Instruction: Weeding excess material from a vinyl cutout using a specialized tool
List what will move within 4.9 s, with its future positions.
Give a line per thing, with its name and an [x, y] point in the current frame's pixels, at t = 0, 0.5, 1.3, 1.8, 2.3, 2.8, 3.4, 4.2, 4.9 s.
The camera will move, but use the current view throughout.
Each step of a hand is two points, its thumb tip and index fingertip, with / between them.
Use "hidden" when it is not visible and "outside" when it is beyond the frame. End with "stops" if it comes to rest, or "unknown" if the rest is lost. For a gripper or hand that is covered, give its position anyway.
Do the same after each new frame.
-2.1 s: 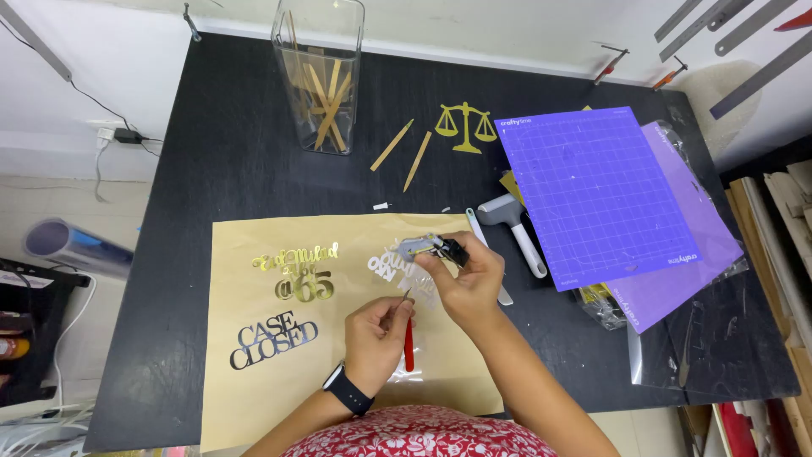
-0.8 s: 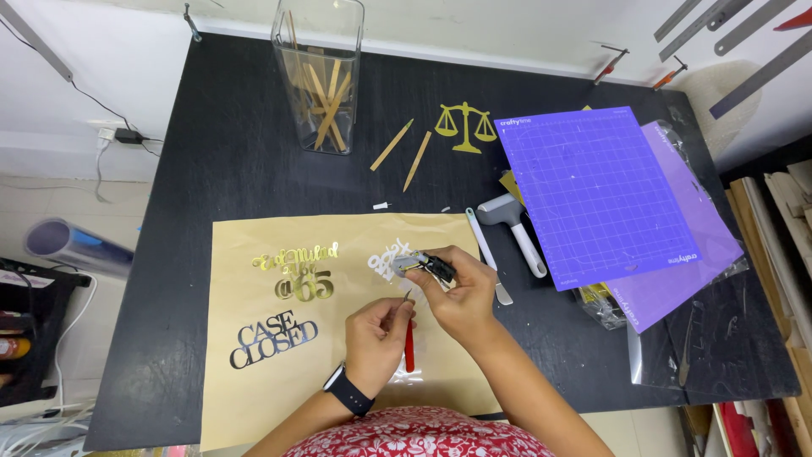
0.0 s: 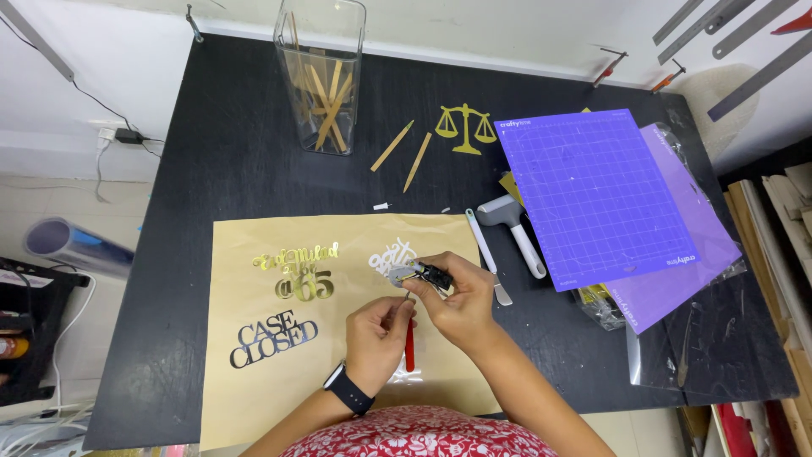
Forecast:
glue tube with binder clip: [419, 273] [428, 261] [425, 258] [415, 269] [412, 261] [415, 255] [414, 263] [437, 259] [492, 340]
black Congrats lettering cutout: [395, 260] [395, 262] [393, 266] [388, 262] [386, 266] [388, 268] [388, 260] [394, 265] [420, 271]
left hand: [408, 302]/[415, 316] [410, 302]/[417, 314] [408, 303]/[416, 316] [407, 303]/[414, 318] [409, 304]/[416, 316] [409, 304]/[417, 315] [408, 302]/[415, 316] [408, 304]/[416, 314] [411, 296]/[424, 295]
right hand: [404, 280]/[416, 267] [412, 269]/[428, 260] [408, 265]/[424, 258] [399, 276]/[413, 268] [397, 267]/[410, 259] [400, 262]/[416, 254] [398, 270]/[415, 266] [422, 271]/[436, 260] [496, 348]/[488, 313]

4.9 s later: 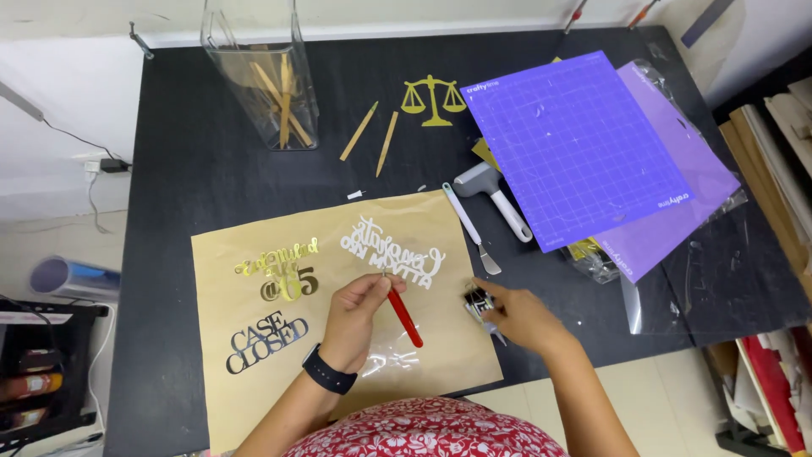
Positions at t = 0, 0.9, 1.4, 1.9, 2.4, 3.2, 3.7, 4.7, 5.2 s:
red tweezers: [401, 310] [415, 371] [492, 296] [515, 291] [520, 290] [503, 282] [501, 277] stops
black Congrats lettering cutout: [392, 253] [388, 316] [473, 251] [504, 239] [512, 238] [490, 229] stops
clear plastic strip: hidden [405, 257] [405, 257] [408, 251] [412, 243] [383, 274] [382, 239] [375, 239] [376, 242]
left hand: [387, 279]/[400, 276] [403, 331]/[413, 342] [403, 272]/[391, 233] [401, 265]/[398, 247] [397, 252]/[384, 239] [390, 250]/[389, 237] [389, 241]/[379, 220] [391, 239]/[394, 220] [385, 240]/[391, 229]
right hand: [486, 318]/[476, 284] [417, 350]/[399, 342] [495, 287]/[491, 281] [519, 281]/[516, 274] [525, 282]/[522, 276] [508, 274]/[505, 267] [505, 267]/[501, 260] stops

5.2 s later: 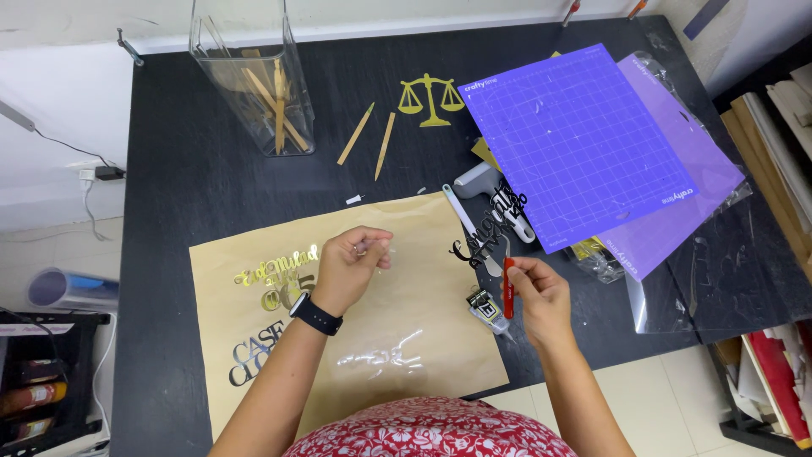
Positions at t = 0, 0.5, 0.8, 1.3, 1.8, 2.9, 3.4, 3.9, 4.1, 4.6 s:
red tweezers: [509, 279] [514, 282] [514, 284] [523, 285] [546, 277] [525, 283] [475, 308] [445, 300] [444, 295] [442, 293]
black Congrats lettering cutout: [491, 227] [496, 230] [493, 233] [500, 235] [528, 224] [502, 235] [434, 269] [406, 285] [404, 279] [403, 276]
clear plastic strip: [377, 250] [398, 246] [379, 277] [414, 279] [414, 279] [415, 257] [397, 254] [396, 268] stops
left hand: [386, 247]/[391, 236] [411, 263]/[368, 203] [386, 243]/[380, 227] [364, 246]/[360, 238] [361, 246]/[365, 201] [420, 279]/[403, 244] [388, 264]/[395, 253] [367, 253]/[394, 250] [370, 254]/[392, 251] [381, 259]/[391, 254]
right hand: [511, 271]/[507, 264] [517, 274]/[513, 267] [516, 275]/[511, 270] [527, 273]/[523, 267] [550, 268]/[547, 261] [528, 274]/[524, 268] [473, 299]/[469, 294] [446, 305]/[442, 301] [445, 300]/[440, 296] [444, 296]/[440, 293]

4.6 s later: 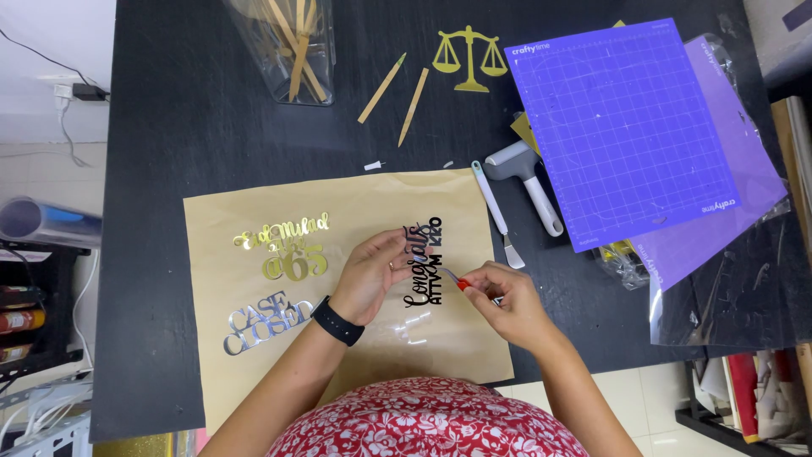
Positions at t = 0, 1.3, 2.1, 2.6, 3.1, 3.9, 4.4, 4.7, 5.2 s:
red tweezers: [464, 286] [462, 287] [462, 289] [463, 288] [463, 288] [464, 290] [478, 276] [461, 239] [454, 221]
black Congrats lettering cutout: [424, 261] [424, 265] [424, 268] [424, 269] [426, 268] [425, 272] [407, 256] [407, 261] [415, 263]
left hand: [401, 239]/[412, 235] [411, 239]/[420, 233] [413, 240]/[420, 242] [412, 244]/[415, 243] [413, 242]/[415, 243] [417, 244]/[417, 247] [396, 229]/[395, 234] [398, 232]/[398, 236] [407, 235]/[407, 237]
right hand: [466, 289]/[462, 285] [464, 291]/[460, 286] [464, 292]/[460, 288] [464, 292]/[461, 287] [465, 292]/[461, 287] [466, 294]/[462, 289] [476, 278]/[477, 265] [452, 243]/[454, 234] [427, 240]/[424, 245]

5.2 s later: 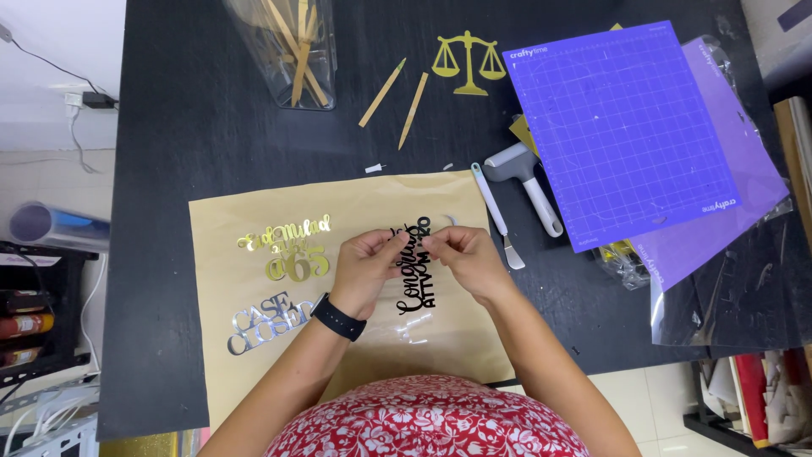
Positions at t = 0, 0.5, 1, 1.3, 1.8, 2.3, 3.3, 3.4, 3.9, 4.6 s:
black Congrats lettering cutout: [415, 264] [423, 258] [422, 258] [421, 255] stops
left hand: [406, 236]/[406, 239] [398, 235]/[406, 235] [407, 245]/[408, 241] [404, 242]/[406, 240] [411, 252]/[406, 238] [409, 251]/[409, 237] [413, 260]/[413, 240] [413, 260]/[411, 239] [410, 250]/[410, 240] [413, 252]/[414, 244]
right hand: [426, 241]/[423, 247] [434, 235]/[433, 241] [435, 236]/[433, 240] [431, 252]/[429, 234] [431, 261]/[432, 240] [429, 261]/[433, 237] [425, 262]/[436, 235] [424, 265]/[435, 236] [432, 247]/[429, 252] [422, 244]/[420, 248]

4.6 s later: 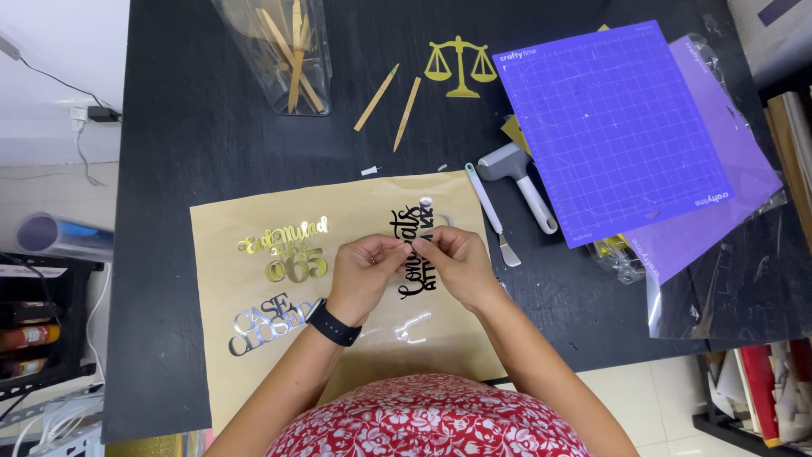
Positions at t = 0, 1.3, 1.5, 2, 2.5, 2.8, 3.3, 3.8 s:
black Congrats lettering cutout: [415, 249] [415, 237] [417, 237] [417, 238] [406, 233] stops
left hand: [408, 250]/[409, 242] [402, 240]/[406, 236] [403, 239]/[407, 234] [405, 239]/[410, 236] [392, 233]/[397, 228] [393, 234]/[398, 228] [395, 236]/[399, 230] [410, 250]/[412, 242]
right hand: [417, 242]/[416, 246] [418, 250]/[416, 253] [413, 250]/[413, 251] [415, 253]/[417, 251] [441, 235]/[423, 239] [444, 242]/[430, 246] [427, 248]/[424, 247] [428, 247]/[426, 242]

